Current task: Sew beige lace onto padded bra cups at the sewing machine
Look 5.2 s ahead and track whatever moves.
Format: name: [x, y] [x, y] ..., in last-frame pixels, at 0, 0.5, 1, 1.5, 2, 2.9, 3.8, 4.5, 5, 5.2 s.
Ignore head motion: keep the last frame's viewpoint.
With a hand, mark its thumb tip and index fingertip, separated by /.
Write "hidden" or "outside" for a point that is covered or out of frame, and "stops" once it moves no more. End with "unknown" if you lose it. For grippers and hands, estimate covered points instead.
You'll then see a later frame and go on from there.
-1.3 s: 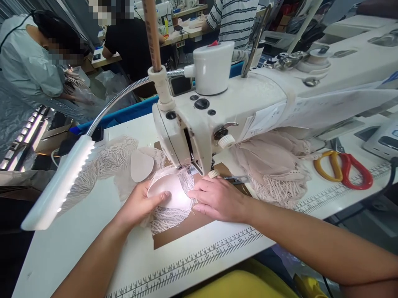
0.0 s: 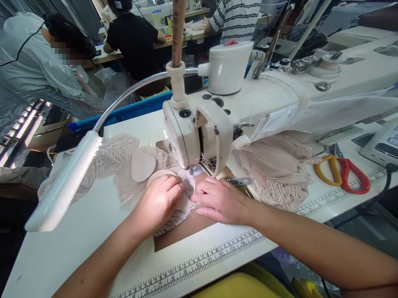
beige padded bra cup with lace: [172, 195] [172, 193] [173, 193] [172, 194] [173, 196] [172, 191] [171, 185] [171, 183] stops
left hand: [179, 192]/[186, 188] [181, 196]/[193, 186] [180, 198]/[194, 185] [181, 196]/[195, 182] [183, 193]/[193, 180] [185, 187]/[188, 177] [187, 192]/[192, 180] [189, 199]/[193, 183] [190, 204]/[198, 192] [191, 204]/[199, 192]
right hand: [197, 210]/[193, 200] [205, 188]/[201, 189] [202, 187]/[195, 185] [204, 183]/[196, 181] [205, 183]/[197, 182] [204, 185]/[195, 182] [205, 186]/[197, 184] [208, 187]/[198, 184] [208, 194]/[202, 195] [208, 195]/[202, 197]

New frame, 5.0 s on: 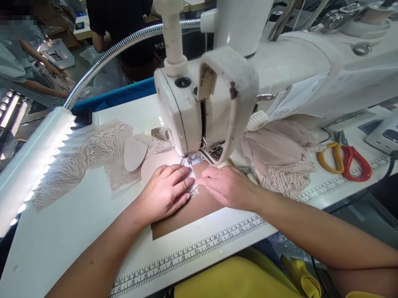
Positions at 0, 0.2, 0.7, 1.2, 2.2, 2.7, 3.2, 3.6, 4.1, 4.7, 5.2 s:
beige padded bra cup with lace: [167, 171] [167, 172] [168, 170] [167, 169] [166, 170] [166, 172] [166, 172] [165, 172] [164, 167] [161, 161] [173, 182]
left hand: [188, 193]/[197, 181] [189, 193]/[197, 181] [187, 187]/[184, 189] [184, 184]/[182, 193] [186, 194]/[194, 188] [187, 187]/[193, 175] [185, 183]/[191, 171] [183, 183]/[190, 170] [182, 180]/[191, 171] [179, 175]/[186, 167] [184, 190]/[182, 183]
right hand: [207, 183]/[200, 185] [208, 184]/[201, 186] [207, 193]/[198, 193] [201, 198]/[195, 192] [203, 198]/[196, 193] [208, 189]/[199, 190] [208, 189]/[199, 188] [208, 188]/[200, 188] [205, 176]/[194, 172] [204, 173]/[193, 169] [204, 173]/[199, 173]

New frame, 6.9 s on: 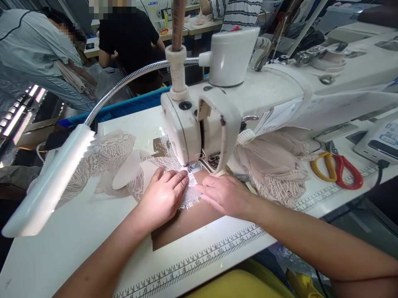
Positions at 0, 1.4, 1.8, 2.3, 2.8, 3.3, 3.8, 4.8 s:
beige padded bra cup with lace: [170, 180] [144, 177] [182, 242] [180, 234] [173, 247] [175, 246] [177, 251] [189, 249]
small black thread snips: hidden [226, 185] [225, 178] [224, 200] [192, 207] [188, 208] [185, 211] [197, 205]
left hand: [181, 190]/[190, 180] [166, 180]/[168, 170] [194, 255]/[205, 236] [177, 201]/[175, 195] [179, 206]/[186, 203] [180, 208]/[186, 208] [184, 214]/[171, 223] [164, 218]/[171, 198]
right hand: [201, 194]/[198, 190] [238, 185]/[231, 184] [233, 177]/[232, 181] [229, 196]/[209, 183] [193, 208]/[180, 190] [191, 207]/[178, 197] [188, 210]/[178, 204] [191, 205]/[191, 201]

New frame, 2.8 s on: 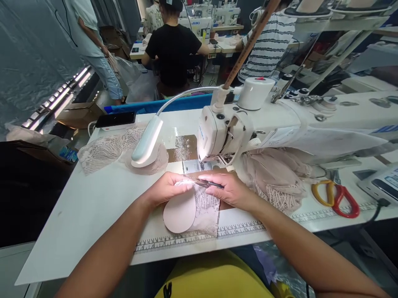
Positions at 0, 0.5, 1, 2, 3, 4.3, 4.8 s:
beige padded bra cup with lace: [188, 209] [189, 210] [191, 214] [197, 217] [199, 225] [213, 224] [222, 228]
beige padded bra cup with lace: [151, 159] [151, 159] [151, 159] [151, 159] [151, 159] [156, 176] [167, 200]
small black thread snips: [208, 184] [206, 185] [204, 187] [210, 186] [209, 181] [208, 216] [201, 183]
left hand: [194, 187]/[198, 188] [195, 189]/[197, 192] [197, 194]/[184, 199] [180, 194]/[186, 182] [195, 193]/[195, 195] [165, 165]/[165, 156] [177, 173]/[173, 180]
right hand: [205, 190]/[196, 177] [203, 190]/[194, 181] [200, 192]/[193, 187] [202, 191]/[202, 189] [206, 185]/[200, 180] [215, 210]/[213, 216] [190, 192]/[186, 174]

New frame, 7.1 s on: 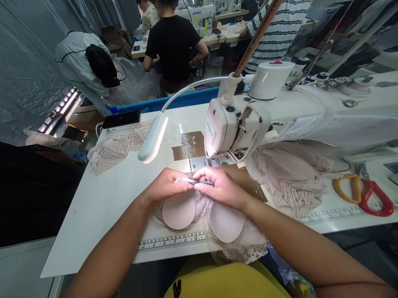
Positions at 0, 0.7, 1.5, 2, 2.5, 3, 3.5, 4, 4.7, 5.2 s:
beige padded bra cup with lace: [233, 227] [233, 226] [150, 163] [144, 130] stops
beige padded bra cup with lace: [180, 207] [181, 211] [113, 150] [110, 150] [106, 151] stops
small black thread snips: [200, 182] [205, 181] [154, 150] [172, 173] [307, 177] [297, 267] [263, 210] [196, 219] [258, 192] [278, 202]
beige padded bra cup with lace: hidden hidden hidden hidden [289, 175] [257, 207] [179, 231] [181, 242] [110, 208] [110, 208]
beige padded bra cup with lace: hidden hidden hidden hidden [292, 175] [289, 219] [190, 234] [181, 221] [192, 200] [222, 232]
left hand: [195, 186]/[193, 190] [192, 193]/[189, 195] [74, 154]/[79, 148] unknown
right hand: [195, 186]/[193, 181] [205, 184]/[203, 180] [146, 152]/[142, 150] [179, 176]/[169, 178] [311, 178]/[307, 177] [292, 257]/[286, 250] [275, 218]/[248, 207] [189, 226]/[200, 235] [260, 199]/[253, 189] [236, 226]/[227, 214]

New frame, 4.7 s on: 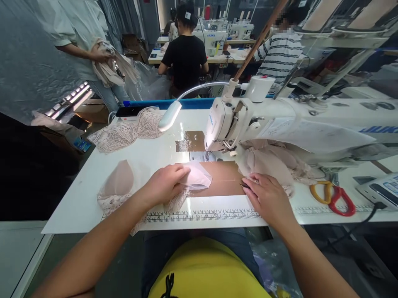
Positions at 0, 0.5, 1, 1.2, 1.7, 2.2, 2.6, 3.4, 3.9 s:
small black thread snips: [246, 185] [262, 193] stops
beige padded bra cup with lace: [188, 182] [212, 203] [235, 187] [194, 248] [208, 242] [208, 227] [198, 216] [201, 220] [198, 222]
left hand: [184, 183]/[189, 174] [191, 212]/[194, 191] [163, 205]/[163, 175] [184, 252]/[206, 230] [180, 288]/[201, 219] [195, 228]/[201, 216] [187, 194]/[188, 202] [185, 203]/[186, 205] [185, 201]/[191, 206]
right hand: [246, 188]/[242, 182] [224, 195]/[217, 190] [228, 221]/[226, 223] [204, 248]/[199, 248] [201, 244]/[206, 242] [210, 211]/[202, 187] [211, 235]/[202, 193] [224, 196]/[209, 208] [210, 208]/[208, 217]

